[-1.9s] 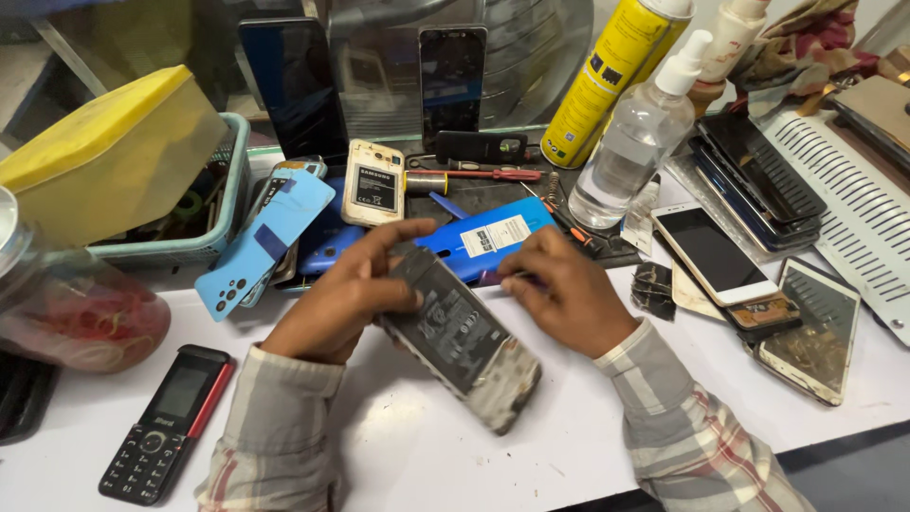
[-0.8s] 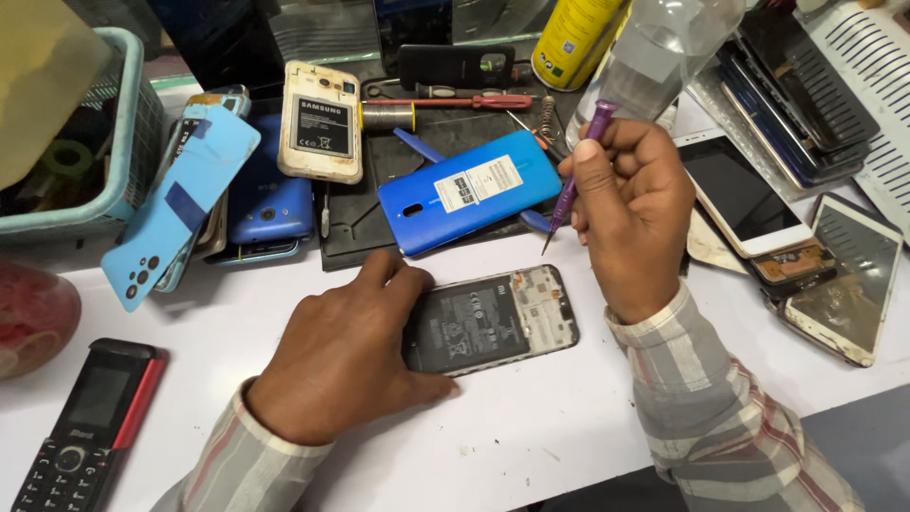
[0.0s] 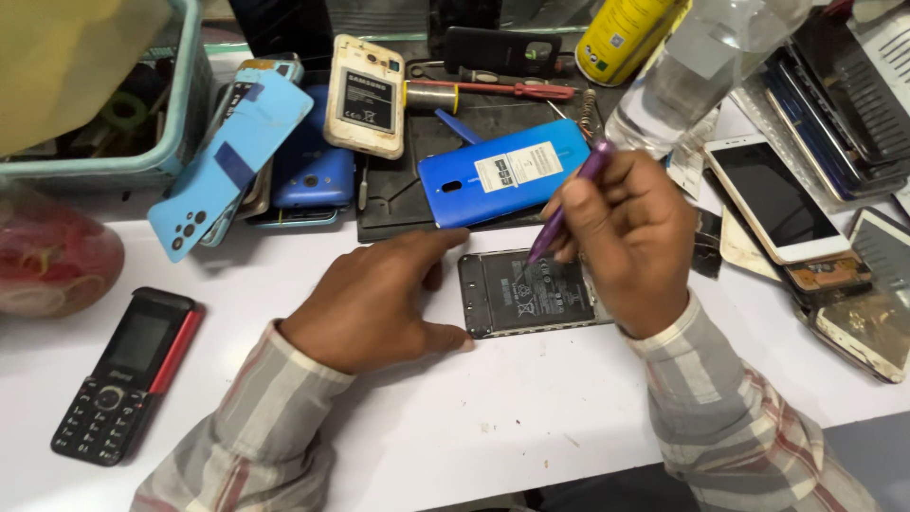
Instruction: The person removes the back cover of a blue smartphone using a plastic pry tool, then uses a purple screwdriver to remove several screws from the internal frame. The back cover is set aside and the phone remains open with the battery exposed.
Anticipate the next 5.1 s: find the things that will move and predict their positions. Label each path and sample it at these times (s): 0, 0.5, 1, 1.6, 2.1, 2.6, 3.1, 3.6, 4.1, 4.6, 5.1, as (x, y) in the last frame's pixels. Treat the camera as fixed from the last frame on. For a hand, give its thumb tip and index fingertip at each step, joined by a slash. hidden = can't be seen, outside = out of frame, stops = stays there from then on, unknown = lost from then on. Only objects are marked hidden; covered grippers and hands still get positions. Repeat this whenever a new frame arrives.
opened smartphone with exposed black battery: (540, 290) (515, 291) stops
purple screwdriver: (567, 203) (516, 271) (511, 276) (510, 281) (500, 289) (511, 303) (494, 281) (484, 328) (483, 332) (504, 307) (508, 313)
left hand: (457, 349)/(462, 230) (463, 347)/(462, 247) (458, 347)/(455, 252) (457, 344)/(452, 253) (460, 346)/(454, 253) (462, 353)/(454, 249) (459, 355)/(448, 257) (459, 360)/(454, 261) (457, 363)/(452, 260) (459, 360)/(449, 264) (441, 317)/(448, 282)
right hand: (576, 186)/(581, 191) (508, 271)/(520, 249) (505, 281)/(520, 258) (498, 288)/(518, 264) (498, 302)/(492, 289) (513, 321)/(505, 302) (464, 325)/(514, 272) (522, 321)/(494, 305) (485, 327)/(491, 292) (491, 343)/(509, 286) (494, 349)/(502, 283)

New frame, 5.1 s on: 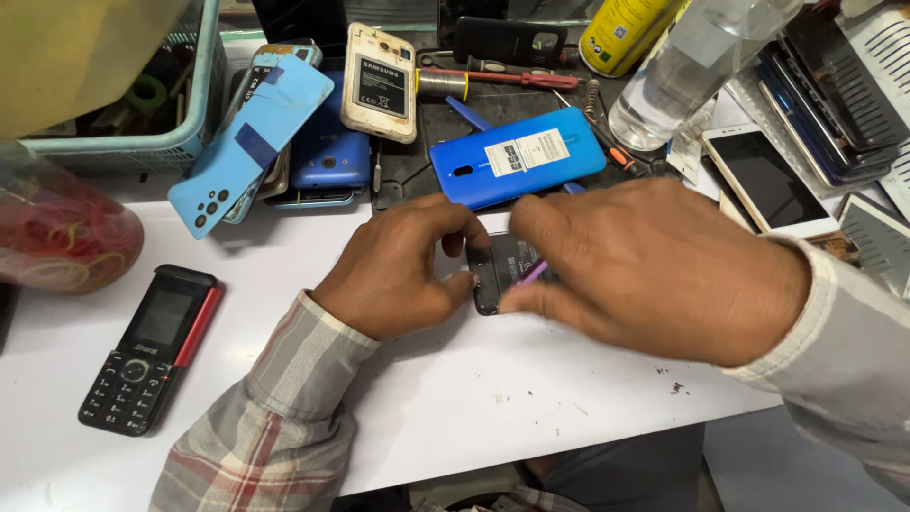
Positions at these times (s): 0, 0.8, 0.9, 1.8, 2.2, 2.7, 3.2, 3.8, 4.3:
purple screwdriver: (535, 272) (512, 295) (524, 287) (557, 266) (559, 219) (377, 67) (360, 56) (371, 59) (372, 57)
blue gradient back cover with white label: (518, 158) (518, 158) (518, 158) (518, 158) (518, 158) (510, 160) (527, 94) (536, 97) (536, 97)
left hand: (465, 283)/(472, 251) (468, 298)/(477, 288) (471, 300)/(478, 290) (485, 311)/(490, 297) (515, 271)/(509, 275) (404, 139)/(430, 151) (388, 127)/(416, 139) (396, 132)/(420, 141) (396, 131)/(420, 141)
right hand: (523, 304)/(529, 245) (554, 306)/(528, 284) (531, 318)/(521, 263) (559, 281)/(563, 238) (577, 231)/(594, 160) (535, 205)/(504, 109) (528, 132)/(533, 49) (495, 314)/(502, 298) (503, 315)/(512, 301)

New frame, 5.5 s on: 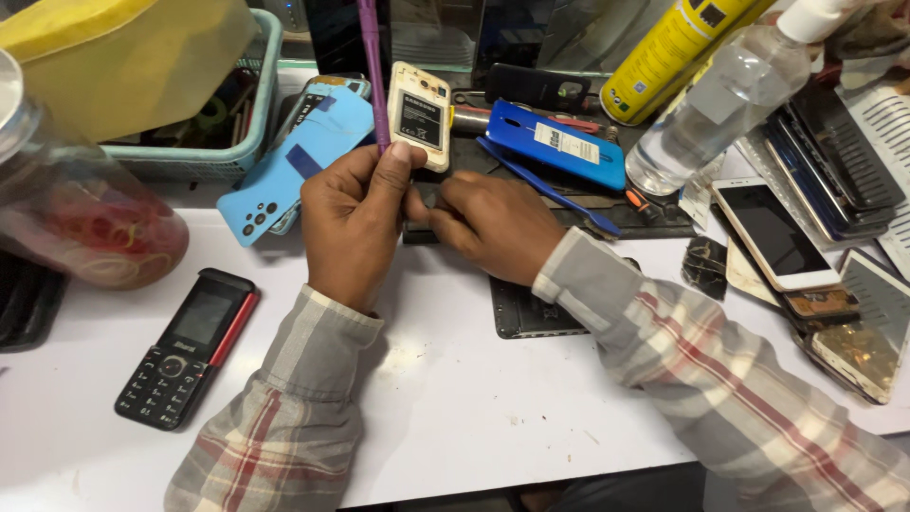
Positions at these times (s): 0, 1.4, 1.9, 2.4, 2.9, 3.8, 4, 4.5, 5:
purple screwdriver: (375, 80) (400, 95) (411, 99) (422, 101) (461, 167) (531, 286) (529, 274) (522, 295) (521, 297)
blue toothbrush: (547, 189) (547, 189) (547, 189) (547, 189) (545, 166) (530, 169) stops
left hand: (402, 148)/(427, 159) (425, 164)/(446, 175) (432, 169)/(449, 179) (441, 172)/(458, 179) (441, 174)/(457, 181) (466, 287)/(484, 251) (467, 295)/(479, 257) (472, 308)/(479, 265) (472, 312)/(478, 266)
right hand: (436, 222)/(457, 219) (673, 285)/(674, 281) (662, 240)/(668, 231) (649, 229)/(652, 214) (607, 195)/(626, 164) (525, 292)/(529, 271) (520, 282)/(528, 263) (513, 302)/(527, 284) (513, 308)/(527, 290)

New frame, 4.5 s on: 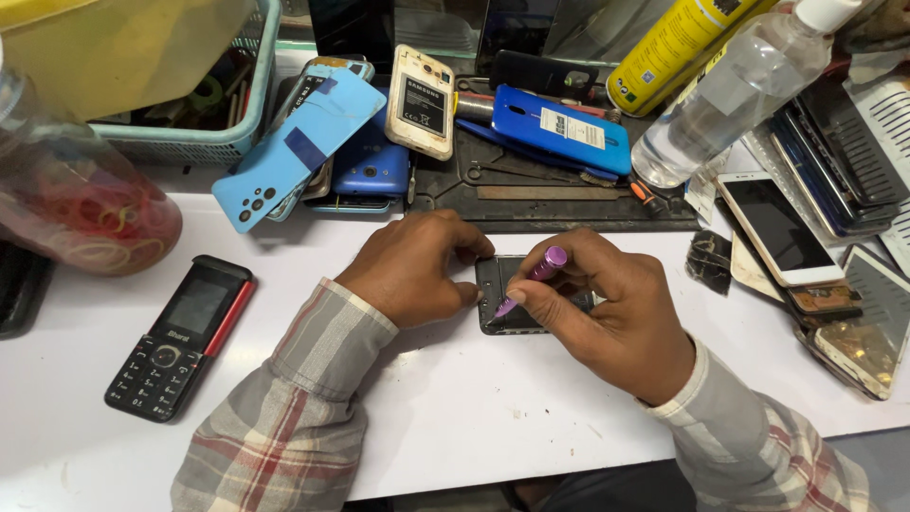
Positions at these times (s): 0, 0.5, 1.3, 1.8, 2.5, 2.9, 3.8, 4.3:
purple screwdriver: (528, 284) (527, 287) (520, 294) (527, 300) (518, 311) (513, 318) (523, 313) (503, 324)
left hand: (474, 298)/(481, 254) (473, 302)/(480, 256) (490, 306)/(480, 257) (480, 310)/(480, 259) stops
right hand: (518, 292)/(532, 273) (518, 298)/(532, 279) (498, 300)/(552, 283) (537, 315)/(522, 287) (525, 334)/(512, 303) (526, 322)/(544, 296) (517, 344)/(528, 289) (535, 330)/(518, 304)

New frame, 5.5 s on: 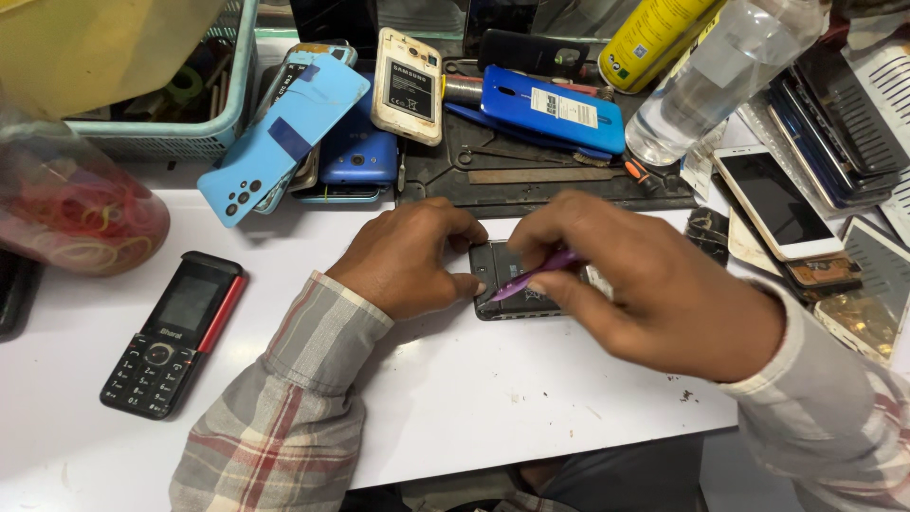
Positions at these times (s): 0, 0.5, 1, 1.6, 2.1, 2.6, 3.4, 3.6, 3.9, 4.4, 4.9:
opened smartphone with exposed black battery: (537, 280) (550, 278) (555, 283) (551, 285) (554, 237) (479, 230) (530, 298) (541, 304) (549, 301) (556, 289) (555, 284)
purple screwdriver: (537, 273) hidden hidden hidden (648, 207) (652, 203) (655, 198) (655, 203) (638, 220) (595, 263) (534, 236)
left hand: (475, 292)/(475, 243) (467, 269)/(473, 228) (458, 252)/(470, 218) (459, 260)/(471, 225) (484, 200)/(489, 196) (394, 125)/(419, 164) (480, 254)/(492, 212) (483, 313)/(497, 222) (490, 334)/(503, 238) (488, 340)/(483, 239) (461, 317)/(475, 250)
right hand: (533, 289)/(526, 249) (559, 286)/(550, 235) (550, 321)/(553, 239) (581, 310)/(568, 286) (592, 210)/(578, 183) (536, 302)/(535, 258) (629, 204)/(635, 193) (629, 207)/(632, 197) (692, 166)/(680, 165) (591, 227)/(584, 218) (527, 216)/(531, 209)

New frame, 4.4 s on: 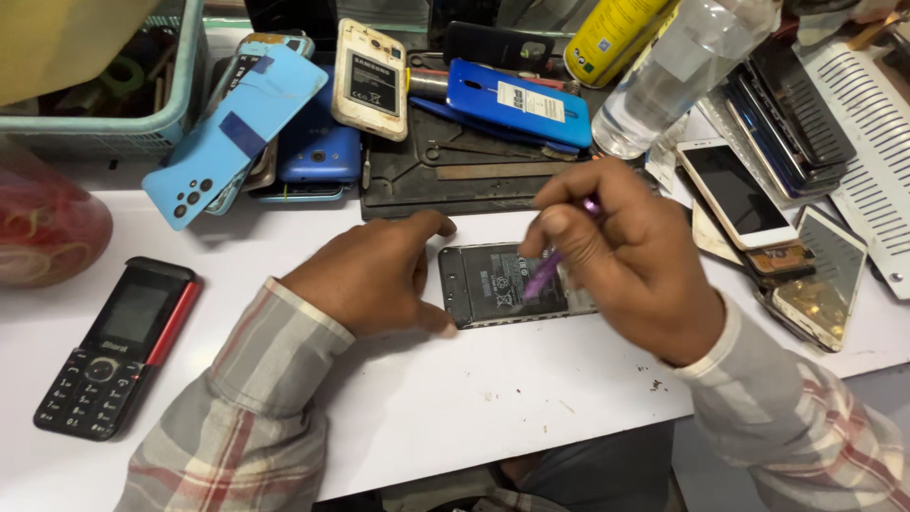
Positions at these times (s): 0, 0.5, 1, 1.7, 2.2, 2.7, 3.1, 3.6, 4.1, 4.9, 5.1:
purple screwdriver: (557, 256) (496, 230) (486, 204) (478, 201) (460, 215) (465, 218) (464, 217) (466, 219) (457, 216) (476, 204) (458, 232)
left hand: (455, 337)/(449, 235) (427, 315)/(441, 246) (433, 299)/(431, 243) (438, 293)/(433, 248) (446, 293)/(432, 247) (445, 295)/(433, 249) (447, 298)/(433, 254) (447, 297)/(433, 253) (450, 297)/(440, 251) (447, 300)/(429, 260) (447, 298)/(431, 255)
right hand: (552, 219)/(546, 210) (488, 210)/(493, 202) (484, 175)/(489, 173) (472, 178)/(477, 177) (461, 182)/(455, 156) (470, 195)/(514, 180) (461, 221)/(473, 189) (469, 207)/(493, 191) (476, 231)/(453, 198) (446, 233)/(478, 177) (463, 224)/(488, 192)

